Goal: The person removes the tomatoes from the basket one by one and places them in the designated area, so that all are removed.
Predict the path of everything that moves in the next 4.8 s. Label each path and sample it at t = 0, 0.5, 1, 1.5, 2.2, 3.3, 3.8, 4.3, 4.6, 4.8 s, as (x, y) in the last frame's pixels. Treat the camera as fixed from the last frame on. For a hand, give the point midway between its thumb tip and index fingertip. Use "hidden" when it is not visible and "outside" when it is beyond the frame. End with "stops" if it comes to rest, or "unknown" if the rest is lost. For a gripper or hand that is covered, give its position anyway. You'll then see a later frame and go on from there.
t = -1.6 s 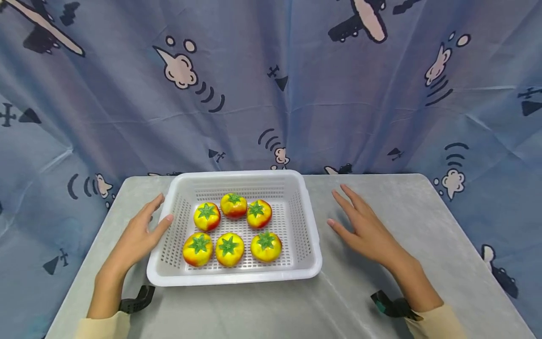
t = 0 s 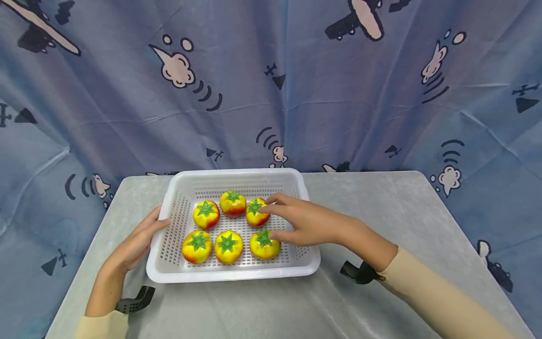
yellow-red tomato: (265, 245) (265, 245) (265, 245) (261, 244) (263, 246) (269, 234) (284, 214) (301, 195) (317, 192) (325, 193)
right hand: (274, 226) (266, 237) (264, 245) (264, 248) (267, 250) (272, 235) (288, 215) (307, 197) (322, 191) (331, 191)

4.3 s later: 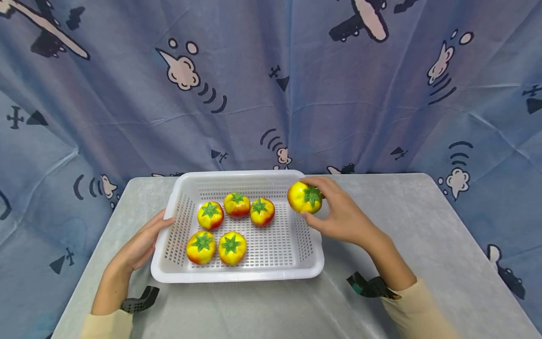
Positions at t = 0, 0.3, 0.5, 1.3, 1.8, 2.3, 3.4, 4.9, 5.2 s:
yellow-red tomato: (305, 197) (321, 194) (328, 195) (329, 200) stops
right hand: (311, 198) (326, 193) (335, 192) (335, 198) (337, 201) (337, 202) (340, 200) (339, 198) (335, 198)

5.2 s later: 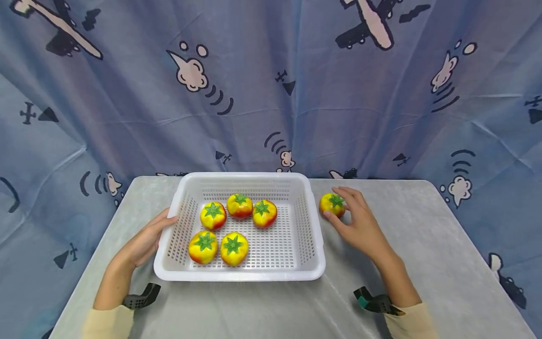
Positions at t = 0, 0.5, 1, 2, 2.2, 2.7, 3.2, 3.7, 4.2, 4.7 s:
right hand: (337, 202) (318, 202) (290, 206) (250, 225) (243, 233) (237, 241) (236, 253) (238, 252) (239, 250) (244, 244)

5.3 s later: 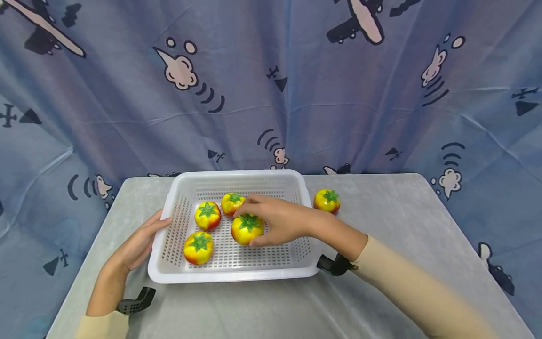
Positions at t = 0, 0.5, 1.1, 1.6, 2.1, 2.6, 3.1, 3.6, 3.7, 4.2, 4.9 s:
yellow-red tomato: (247, 229) (263, 215) (291, 200) (321, 193) (336, 194) (346, 195) (351, 196) (355, 199) (355, 200) (353, 203) (352, 204)
right hand: (252, 231) (268, 217) (296, 201) (326, 192) (343, 193) (351, 192) (357, 193) (361, 196) (361, 197) (359, 200) (358, 201)

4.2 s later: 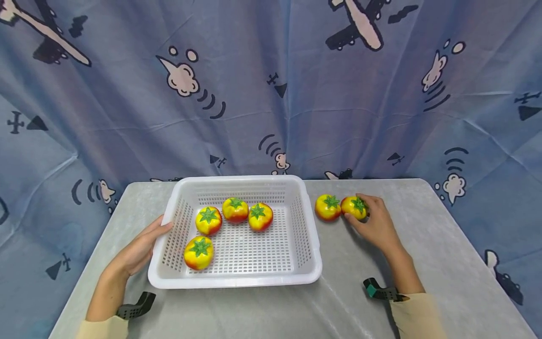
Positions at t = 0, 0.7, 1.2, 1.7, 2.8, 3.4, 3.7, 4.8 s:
right hand: (361, 205) (359, 205) (359, 206) (359, 205) (357, 202) (355, 201) (353, 202) (298, 203)

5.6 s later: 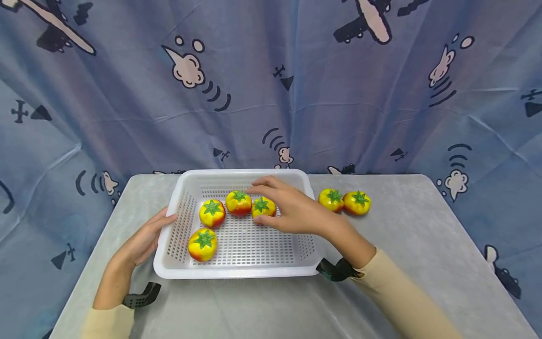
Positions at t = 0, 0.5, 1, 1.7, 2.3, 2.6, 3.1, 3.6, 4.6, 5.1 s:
yellow-red tomato: (202, 245) (202, 245) (202, 245) (202, 246) (203, 248) (204, 248) (203, 243) (206, 234) (257, 217) (293, 207)
right hand: (259, 206) (234, 217) (215, 232) (204, 249) (207, 252) (210, 252) (207, 246) (209, 235) (261, 219) (297, 209)

